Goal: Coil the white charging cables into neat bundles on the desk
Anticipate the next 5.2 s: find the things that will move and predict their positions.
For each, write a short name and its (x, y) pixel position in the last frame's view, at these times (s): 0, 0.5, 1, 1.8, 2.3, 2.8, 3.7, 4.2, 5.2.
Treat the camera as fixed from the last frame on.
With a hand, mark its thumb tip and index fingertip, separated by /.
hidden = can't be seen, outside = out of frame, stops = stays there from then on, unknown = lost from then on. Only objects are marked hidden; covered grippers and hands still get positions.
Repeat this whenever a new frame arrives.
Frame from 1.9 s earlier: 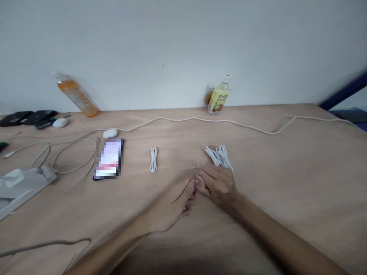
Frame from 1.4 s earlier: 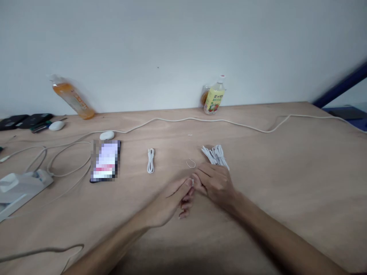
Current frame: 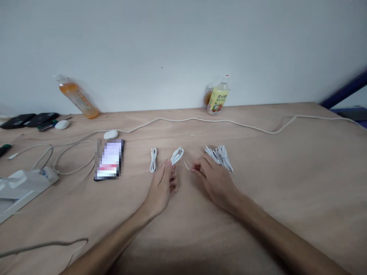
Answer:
coiled white charging cable: (173, 162) (180, 168) (183, 170) (183, 169) (182, 169) (178, 167) (183, 169) (185, 172) (188, 173)
white twist tie: (188, 166) (184, 173) (184, 174) (186, 174) (186, 172) (183, 174) (186, 174) stops
left hand: (178, 156)/(174, 174) (184, 164)/(179, 181) (185, 167)/(182, 184) (187, 166)/(184, 183) (185, 165)/(181, 183) (181, 160)/(178, 177) (186, 164)/(181, 181) (189, 168)/(186, 185) (192, 171)/(187, 192)
right hand: (193, 165)/(193, 171) (190, 174)/(189, 180) (189, 174)/(188, 180) (191, 174)/(189, 178) (191, 175)/(189, 178) (192, 177)/(189, 183) (193, 177)/(189, 180) (193, 174)/(190, 179) (193, 174)/(193, 177)

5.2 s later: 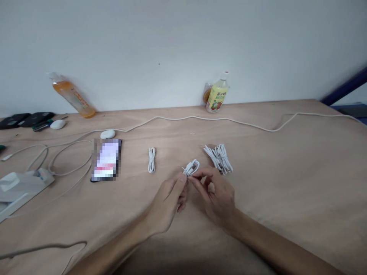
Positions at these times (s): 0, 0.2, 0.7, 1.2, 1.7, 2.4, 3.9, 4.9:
left hand: (190, 172)/(185, 193) (192, 173)/(184, 193) (189, 170)/(177, 191) (188, 171)/(175, 191) (187, 167)/(181, 189) (188, 173)/(189, 170) (188, 169)/(187, 165) (188, 177)/(192, 172)
right hand: (192, 175)/(192, 177) (192, 174)/(196, 178) (182, 182)/(185, 167) (185, 177)/(190, 181) (187, 176)/(191, 181) (185, 175)/(188, 177) (188, 175)/(189, 186) (192, 173)/(188, 183)

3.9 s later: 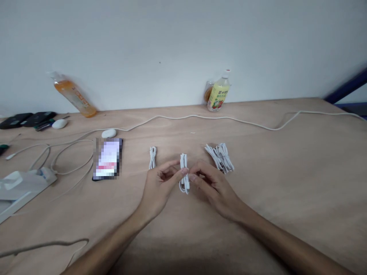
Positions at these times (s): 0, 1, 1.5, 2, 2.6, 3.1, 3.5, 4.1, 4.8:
coiled white charging cable: (184, 173) (185, 172) (185, 179) (183, 181) (186, 170) (186, 167) (184, 167) (184, 170) (188, 170)
left hand: (188, 168)/(187, 164) (189, 176)/(193, 171) (189, 167)/(182, 151) (190, 167)/(187, 172) (196, 176)/(195, 169) (188, 170)/(191, 172) (186, 169)/(189, 176) (185, 167)/(189, 178) (194, 177)/(189, 157)
right hand: (189, 174)/(190, 185) (193, 172)/(189, 182) (195, 176)/(187, 185) (197, 178)/(185, 182) (192, 166)/(196, 172) (193, 167)/(194, 172) (193, 169)/(192, 174) (189, 172)/(191, 181) (191, 173)/(191, 184)

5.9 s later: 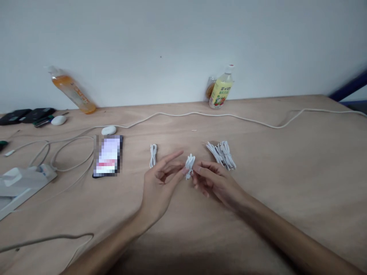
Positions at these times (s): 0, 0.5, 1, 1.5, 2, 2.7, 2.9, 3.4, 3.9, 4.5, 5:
coiled white charging cable: (190, 167) (193, 166) (189, 172) (192, 174) (189, 172) (190, 173) (191, 173) (188, 170) stops
left hand: (188, 169)/(183, 151) (188, 171)/(194, 164) (190, 166)/(185, 154) (184, 175)/(198, 166) (195, 173)/(194, 168) (194, 167)/(196, 165) (195, 167)/(197, 167) (193, 164)/(194, 163) (193, 166)/(194, 170) stops
right hand: (192, 165)/(193, 179) (192, 168)/(194, 173) (195, 170)/(194, 181) (193, 165)/(196, 175) (192, 167)/(195, 178) (196, 169)/(195, 179) (196, 169)/(194, 178) (194, 166)/(193, 167) (197, 168)/(189, 171) (199, 167)/(189, 165) (193, 166)/(189, 168)

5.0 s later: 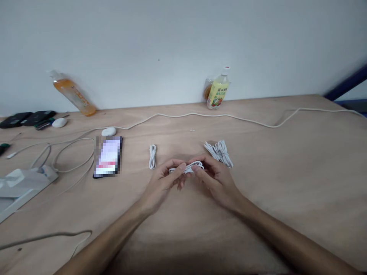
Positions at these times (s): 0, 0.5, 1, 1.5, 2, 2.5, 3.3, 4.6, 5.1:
coiled white charging cable: (187, 168) (189, 173) (191, 173) (192, 176) (191, 181) (191, 178) (194, 180) (194, 177) (192, 177)
left hand: (190, 163)/(191, 167) (196, 175)/(193, 170) (194, 177)/(198, 167) (194, 180)/(199, 173) (192, 183)/(198, 177) (197, 182)/(197, 174) (195, 183)/(202, 175) (198, 183)/(200, 171) (196, 180)/(199, 172)
right hand: (191, 165)/(187, 168) (194, 157)/(202, 177) (195, 157)/(196, 177) (191, 164)/(198, 180) (192, 162)/(203, 188) (196, 165)/(202, 181) (195, 163)/(206, 184) stops

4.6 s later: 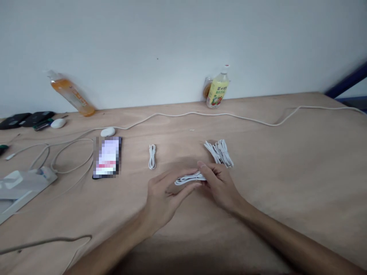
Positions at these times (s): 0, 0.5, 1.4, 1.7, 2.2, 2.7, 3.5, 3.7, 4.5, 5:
coiled white charging cable: (193, 178) (192, 177) (191, 177) (190, 175) (191, 178) (191, 176) (192, 164) (192, 163) (194, 168) (194, 164)
left hand: (198, 184)/(199, 172) (196, 180)/(198, 172) (197, 180)/(196, 172) (196, 177)/(196, 174) (198, 183)/(196, 174) (196, 179)/(195, 170) (189, 170)/(194, 170) (190, 168)/(192, 177) (189, 166)/(190, 186) (191, 168)/(194, 179)
right hand: (196, 163)/(204, 184) (196, 164)/(206, 182) (195, 165)/(206, 185) (193, 168)/(201, 184) (193, 166)/(198, 184) (194, 165)/(200, 182) (194, 158)/(193, 161) (195, 157)/(192, 162) (193, 159)/(195, 167) (188, 166)/(197, 170)

